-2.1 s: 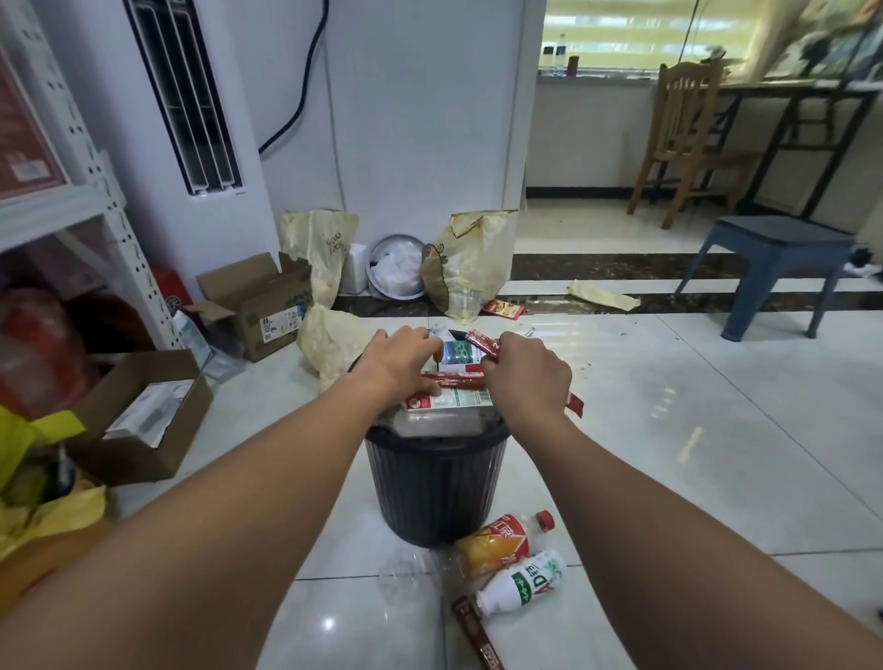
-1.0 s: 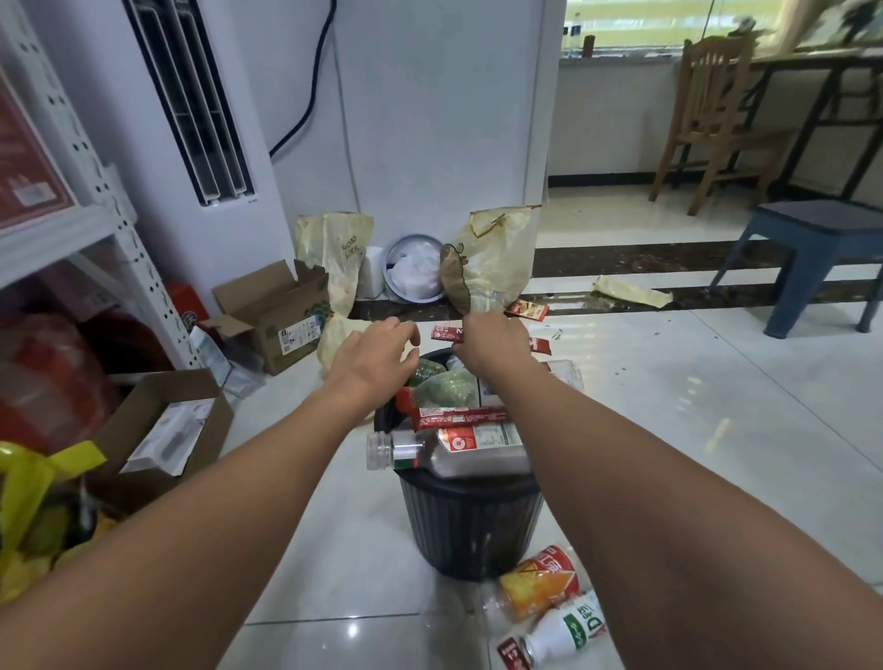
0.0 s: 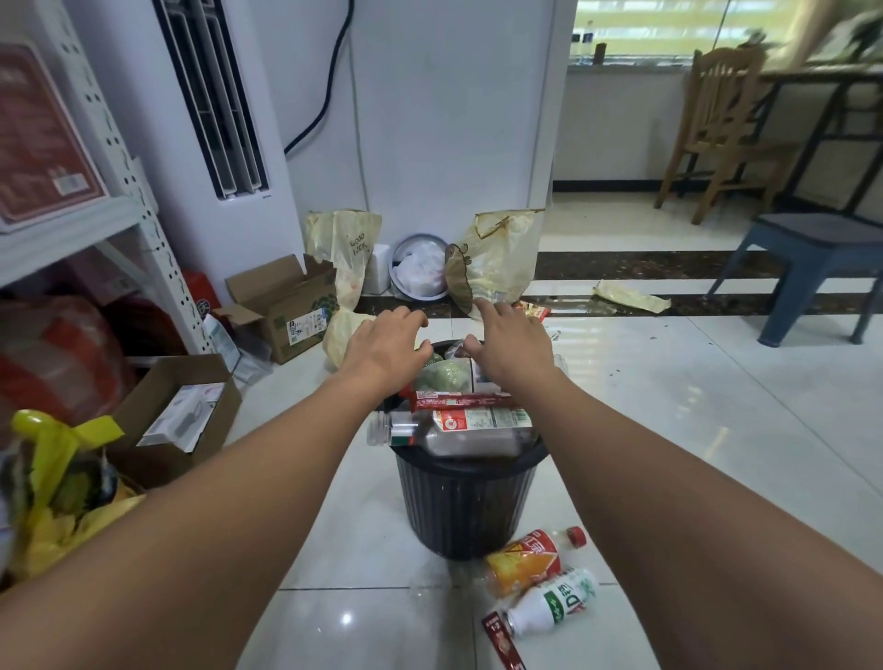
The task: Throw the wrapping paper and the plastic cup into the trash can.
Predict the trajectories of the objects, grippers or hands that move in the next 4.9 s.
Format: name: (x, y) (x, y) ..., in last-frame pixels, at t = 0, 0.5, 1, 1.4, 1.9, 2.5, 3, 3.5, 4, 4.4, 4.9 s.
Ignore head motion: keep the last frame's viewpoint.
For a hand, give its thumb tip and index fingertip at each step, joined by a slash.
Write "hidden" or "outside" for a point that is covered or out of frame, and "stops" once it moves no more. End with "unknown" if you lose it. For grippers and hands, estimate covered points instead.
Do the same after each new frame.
left hand: (429, 331)/(424, 314) (485, 387)/(475, 344) (528, 511)/(518, 470) (527, 578)/(515, 526) outside/(512, 633) outside outside outside outside outside outside
right hand: (469, 330)/(480, 294) (513, 402)/(517, 344) (554, 521)/(561, 457) (555, 578)/(557, 515) (534, 646)/(536, 580) (513, 659)/(515, 593) (517, 669)/(519, 606) outside/(532, 640) outside outside outside

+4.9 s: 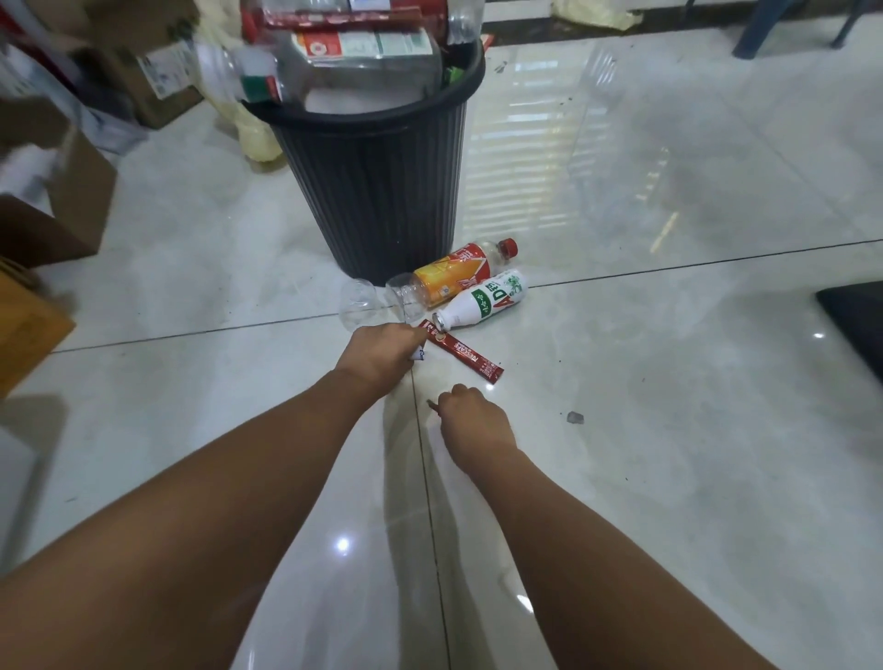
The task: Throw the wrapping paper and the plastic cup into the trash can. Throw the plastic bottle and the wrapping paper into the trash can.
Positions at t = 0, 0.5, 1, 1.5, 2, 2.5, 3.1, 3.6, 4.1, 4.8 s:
white paper wrapper: (418, 352) (397, 280) (309, 13) outside outside outside stops
small colorful snack packet: (433, 405) (434, 227) outside outside outside outside outside outside outside outside
left hand: (414, 347)/(416, 347) (393, 273)/(395, 263) (302, 10)/outside outside outside outside outside outside outside (448, 214)/(439, 153)
right hand: (453, 415)/(445, 402) (443, 236)/(441, 222) outside outside outside outside outside outside outside (482, 205)/(483, 135)

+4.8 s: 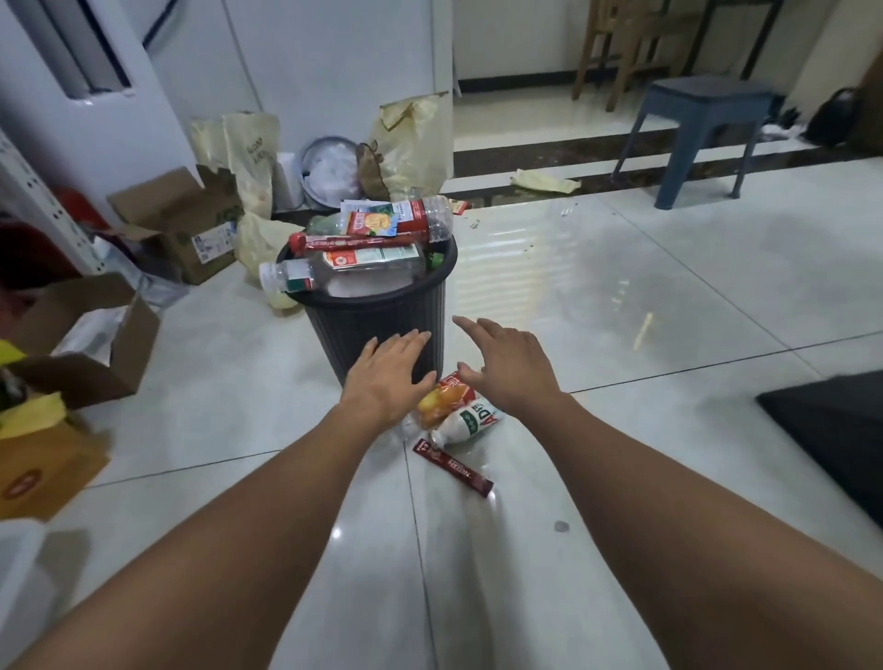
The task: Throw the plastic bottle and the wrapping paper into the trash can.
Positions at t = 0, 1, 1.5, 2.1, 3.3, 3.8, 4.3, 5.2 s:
red coffee stick wrapper: (453, 467) (453, 467) (455, 478) (430, 493) (397, 432) (399, 415) (379, 371) (310, 272)
white bottle with green label: (466, 421) (466, 421) (466, 421) (462, 427) (468, 455) (463, 428) (462, 363) (381, 175)
left hand: (434, 366)/(426, 322) (461, 476)/(460, 435) (463, 476)/(480, 445) (451, 480)/(455, 470) (429, 428)/(427, 407) (436, 409)/(429, 390) (417, 370)/(410, 349) (336, 256)/(329, 241)
right hand: (459, 359)/(457, 310) (456, 417)/(457, 375) (458, 425)/(459, 385) (464, 421)/(466, 380) (470, 464)/(456, 427) (458, 448)/(456, 410) (458, 384)/(464, 353) (398, 228)/(411, 175)

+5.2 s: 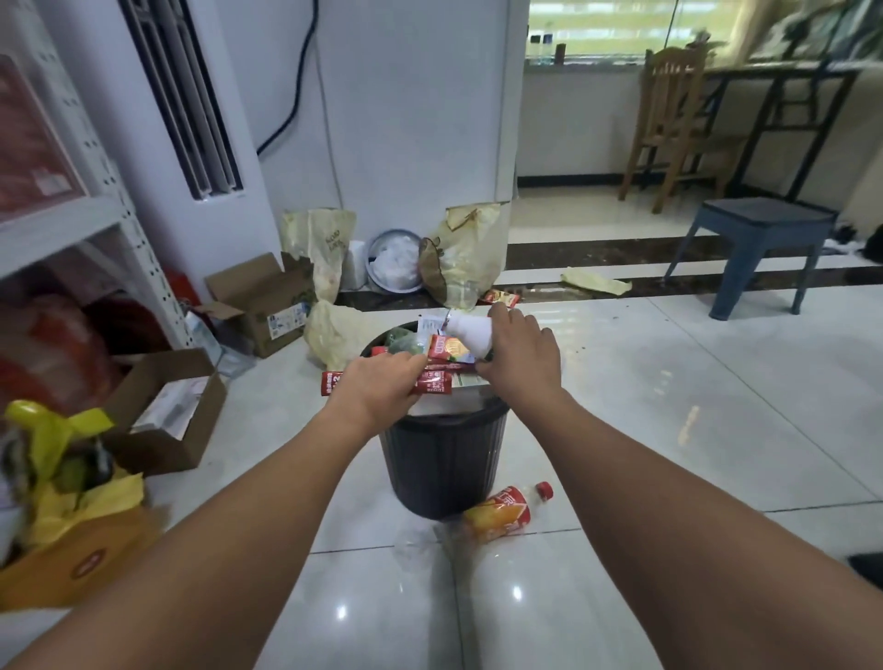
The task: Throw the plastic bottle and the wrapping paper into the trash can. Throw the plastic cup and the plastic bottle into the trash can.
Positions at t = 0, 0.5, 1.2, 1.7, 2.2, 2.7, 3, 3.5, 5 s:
red coffee stick wrapper: (386, 381) (372, 352) (361, 342) (364, 337) (420, 329) (450, 323) (450, 322) hidden (432, 343)
white bottle with green label: (486, 336) (447, 294) (434, 320) (433, 313) (452, 314) stops
left hand: (421, 381)/(416, 366) (412, 353)/(405, 335) (398, 341)/(390, 326) (402, 334)/(390, 323) (444, 333)/(431, 317) (456, 332)/(446, 312) (459, 326)/(450, 286) (470, 354)/(463, 306) (447, 541)/(437, 496)
right hand: (479, 357)/(495, 310) (431, 312)/(446, 273) (412, 304)/(427, 304) (420, 299)/(425, 282) (479, 298)/(482, 275) (483, 298)/(487, 282) (475, 308)/(477, 284) (496, 348)/(497, 309) (493, 515)/(488, 467)

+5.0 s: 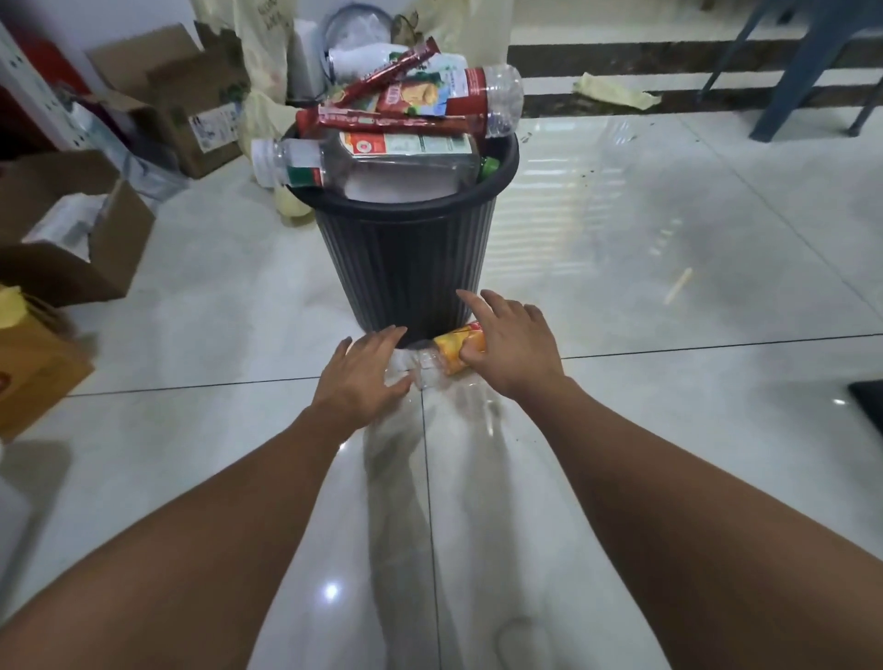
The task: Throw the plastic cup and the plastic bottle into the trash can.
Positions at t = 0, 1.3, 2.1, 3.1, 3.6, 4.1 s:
orange-labeled bottle with red cap: (464, 347) (464, 347) (471, 348) (492, 361) (533, 304) (565, 169)
clear plastic cup: (397, 366) (391, 373) (384, 363) (377, 354) (393, 323) (388, 234)
left hand: (412, 368)/(402, 321) (397, 380)/(392, 372) (397, 371)/(386, 357) (382, 357)/(373, 339) (405, 321)/(388, 298) (404, 223)/(384, 196)
right hand: (467, 338)/(463, 285) (438, 362)/(437, 314) (472, 378)/(448, 318) (460, 384)/(461, 330) (489, 329)/(506, 271) (506, 197)/(526, 101)

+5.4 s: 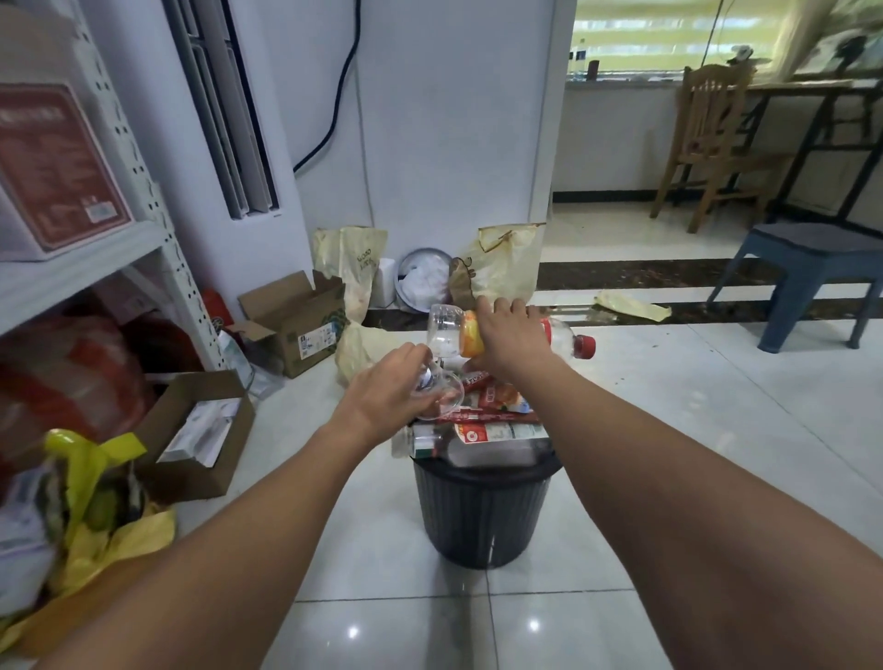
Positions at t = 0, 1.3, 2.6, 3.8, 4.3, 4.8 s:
orange-labeled bottle with red cap: (505, 334) (488, 350) (482, 353) (487, 355) stops
clear plastic cup: (437, 390) (437, 392) (491, 400) (493, 406) (496, 403) (475, 398)
left hand: (448, 389)/(427, 367) (442, 390)/(428, 366) (489, 410)/(507, 369) (491, 416)/(494, 381) (502, 407)/(492, 377) (475, 413)/(468, 364)
right hand: (461, 366)/(481, 302) (442, 360)/(451, 317) (505, 338)/(510, 318) (510, 367)/(513, 338) (525, 359)/(526, 331) (543, 363)/(548, 339)

